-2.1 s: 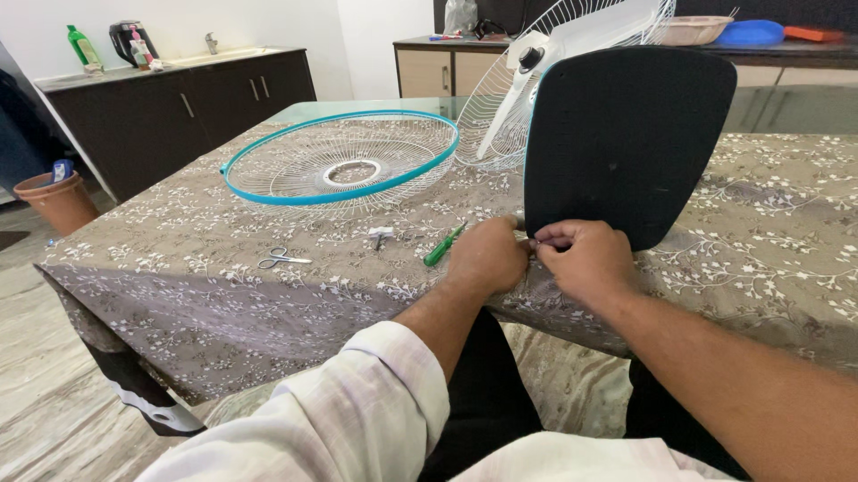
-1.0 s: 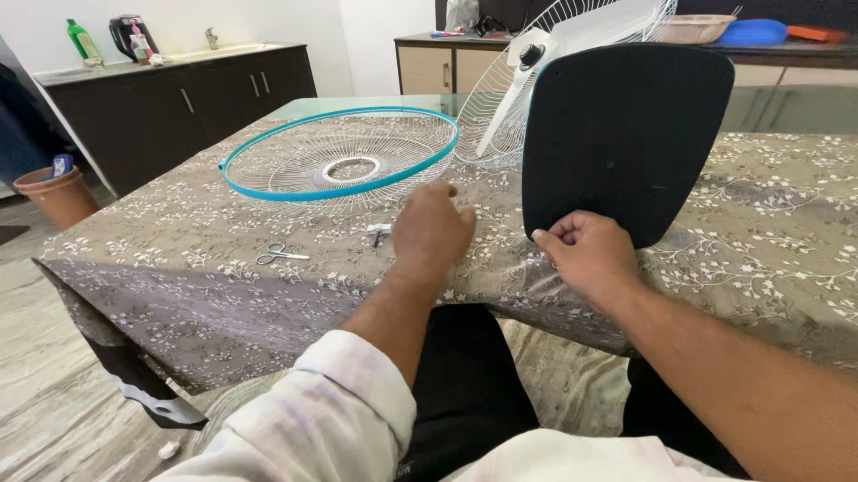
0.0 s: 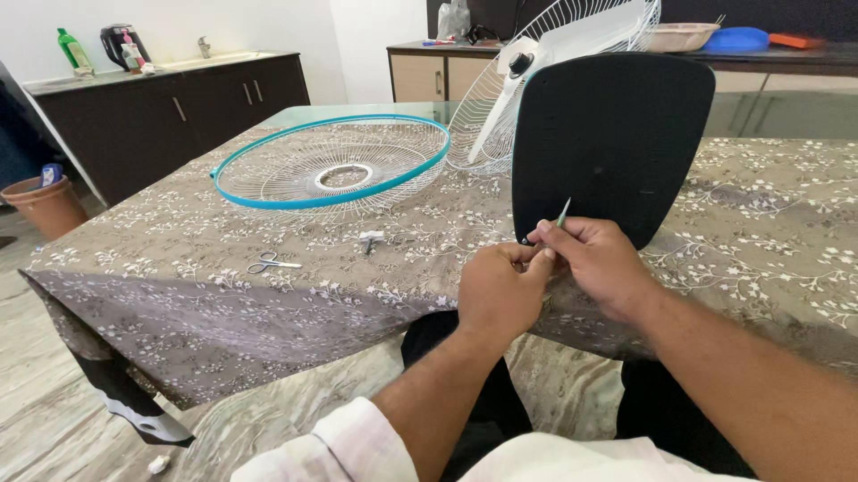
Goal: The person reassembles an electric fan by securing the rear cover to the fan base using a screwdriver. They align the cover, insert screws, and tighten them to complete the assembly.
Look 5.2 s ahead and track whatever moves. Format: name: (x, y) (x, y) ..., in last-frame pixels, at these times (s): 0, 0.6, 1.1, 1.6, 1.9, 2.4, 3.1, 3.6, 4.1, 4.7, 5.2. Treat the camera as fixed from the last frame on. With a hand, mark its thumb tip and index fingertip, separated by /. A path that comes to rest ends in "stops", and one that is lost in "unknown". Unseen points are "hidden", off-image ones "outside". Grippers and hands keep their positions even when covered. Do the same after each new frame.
green screwdriver: (559, 222) (555, 275) (552, 281) (552, 279) (551, 269) (542, 268) (539, 265) (539, 274) (539, 269) (534, 265) (544, 267)
left hand: (551, 253)/(540, 257) (524, 252)/(517, 224) (528, 251)/(515, 230) (528, 252)/(517, 231) (528, 251)/(514, 230) stops
right hand: (548, 222)/(532, 240) (544, 258)/(536, 265) (545, 261)/(538, 272) (547, 260)/(539, 269) (540, 261)/(542, 263) (547, 255)/(534, 254) (543, 255)/(530, 251) (541, 253)/(529, 253) (538, 254)/(533, 258) (536, 262)/(537, 267) (541, 251)/(535, 251)

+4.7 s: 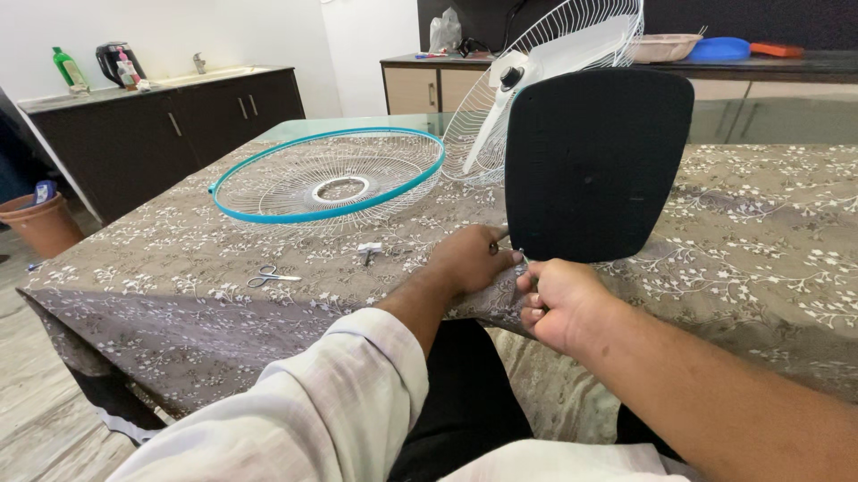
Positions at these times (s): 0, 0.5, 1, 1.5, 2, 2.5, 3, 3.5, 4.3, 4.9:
green screwdriver: (527, 273) (537, 275) (529, 269) (530, 273) (535, 273) (578, 221) (629, 202) (665, 175) (726, 84) (731, 94)
small silver screw: hidden hidden hidden hidden hidden hidden (593, 202) (623, 175) (684, 89) hidden
left hand: (518, 260)/(507, 239) (518, 256)/(504, 235) (519, 255)/(506, 235) (517, 257)/(505, 236) (498, 236)/(502, 211) (498, 203)/(493, 192) (587, 196)/(590, 213) (587, 185)/(572, 207) (552, 244)/(491, 168) (537, 247)/(520, 210)
right hand: (529, 270)/(530, 275) (533, 259)/(528, 259) (532, 263)/(525, 264) (539, 267)/(531, 267) (529, 251)/(526, 265) (557, 230)/(546, 235) (596, 210)/(586, 209) (624, 183)/(620, 187) (688, 91)/(690, 95) (697, 96)/(701, 106)

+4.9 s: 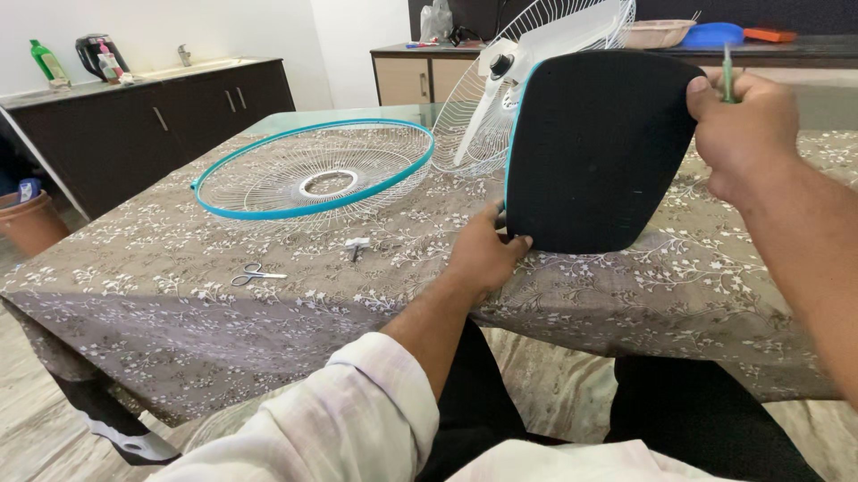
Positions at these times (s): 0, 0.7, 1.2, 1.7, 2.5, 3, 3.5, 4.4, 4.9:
green screwdriver: (728, 80) (712, 82) (713, 88) (676, 213) (684, 208) (684, 207) (683, 205) (684, 202) (653, 220)
left hand: (530, 241)/(513, 203) (517, 241)/(509, 206) (515, 242)/(501, 219) (516, 239)/(503, 212) (377, 245)/(377, 246) (377, 239)/(386, 233) (382, 222)/(382, 227) (399, 229)/(401, 223) (578, 243)/(565, 234)
right hand: (693, 83)/(697, 94) (690, 81)/(681, 99) (682, 93)/(675, 96) (653, 216)/(654, 243) (660, 211)/(657, 237) (661, 213)/(659, 242) (658, 208)/(657, 240) (665, 204)/(660, 242) (641, 225)/(655, 209)

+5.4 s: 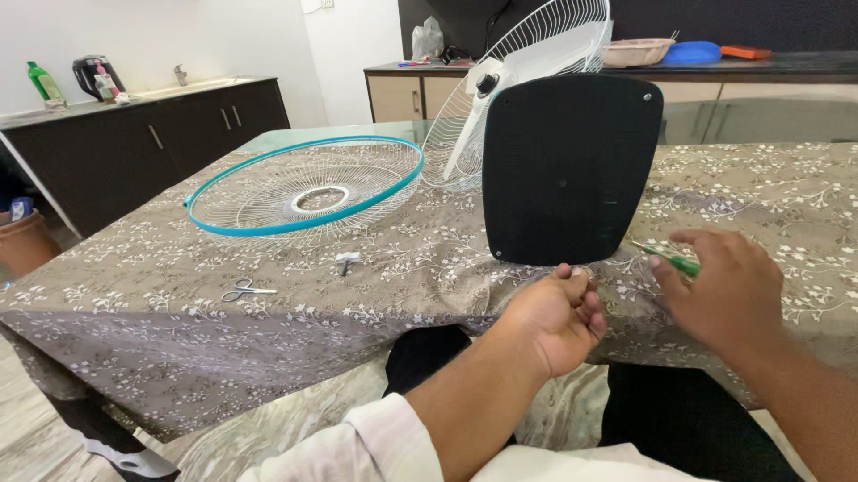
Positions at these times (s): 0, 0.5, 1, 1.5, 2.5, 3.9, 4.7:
green screwdriver: (673, 261) (714, 279) hidden hidden hidden hidden hidden
small silver screw: (585, 273) (585, 286) (607, 263) (611, 257) hidden hidden hidden
left hand: (583, 272)/(570, 271) (578, 280)/(571, 276) (525, 245)/(501, 235) (482, 228)/(464, 200) (487, 240)/(472, 216) (513, 109)/(500, 115) (516, 100)/(508, 105)
right hand: (652, 261)/(674, 245) (588, 296)/(586, 286) (604, 274)/(613, 276) (615, 268)/(617, 263) (607, 259)/(598, 239) (605, 258)/(605, 231) (605, 255)/(598, 225)

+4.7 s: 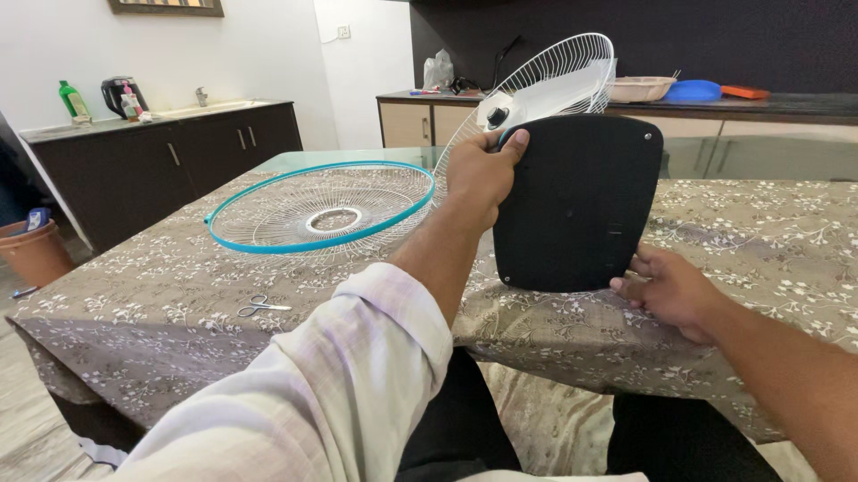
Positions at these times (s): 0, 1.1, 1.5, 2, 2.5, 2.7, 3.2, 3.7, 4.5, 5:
green screwdriver: hidden hidden hidden (697, 293) (644, 248) (559, 277) (530, 299) (526, 294) (526, 301) (525, 303)
left hand: (526, 134)/(518, 138) (514, 219)/(494, 204) (517, 264)/(499, 243) (515, 287)/(495, 233) (511, 283)/(510, 249) stops
right hand: (612, 283)/(605, 253) (618, 283)/(612, 246) (632, 283)/(637, 265) (692, 300)/(710, 300) (652, 267)/(659, 265) (558, 291)/(565, 279) (529, 307)/(540, 296) (531, 303)/(534, 304) (517, 293)/(519, 301) (532, 295)/(520, 306)

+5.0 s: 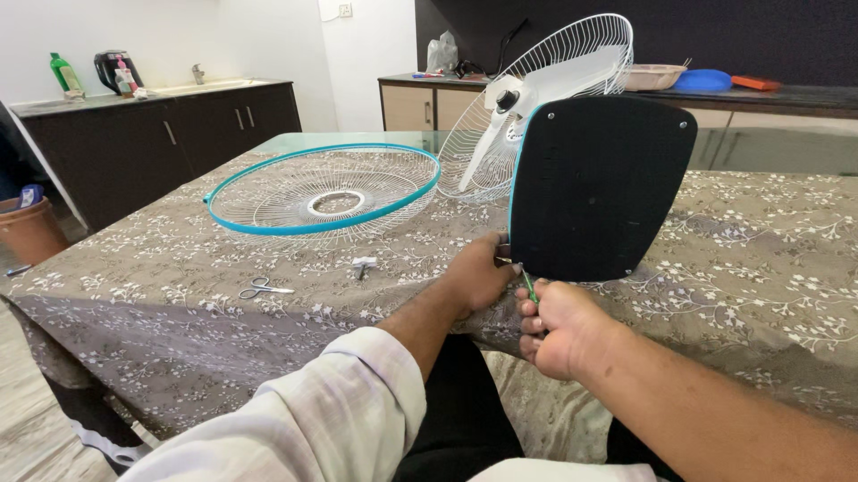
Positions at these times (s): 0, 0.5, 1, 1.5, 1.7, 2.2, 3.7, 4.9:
green screwdriver: (531, 292) (530, 290) (532, 290) (530, 273) (531, 274) (652, 235) (658, 238) (652, 245)
table fan with black base: (598, 187) (602, 188) (605, 189) (602, 188) (601, 187) (588, 188) (576, 189) (584, 187)
left hand: (518, 270)/(515, 243) (518, 274)/(511, 241) (519, 274)/(515, 242) (521, 273)/(523, 248) (520, 272)/(521, 246) (521, 273)/(499, 267) (516, 267)/(492, 278) (513, 264)/(497, 236)
right hand: (537, 284)/(526, 295) (533, 281)/(528, 281) (532, 286)/(527, 283) (538, 279)/(539, 287) (541, 285)/(545, 283) (614, 248)/(636, 263) (614, 253)/(638, 255) (621, 271)/(630, 251)

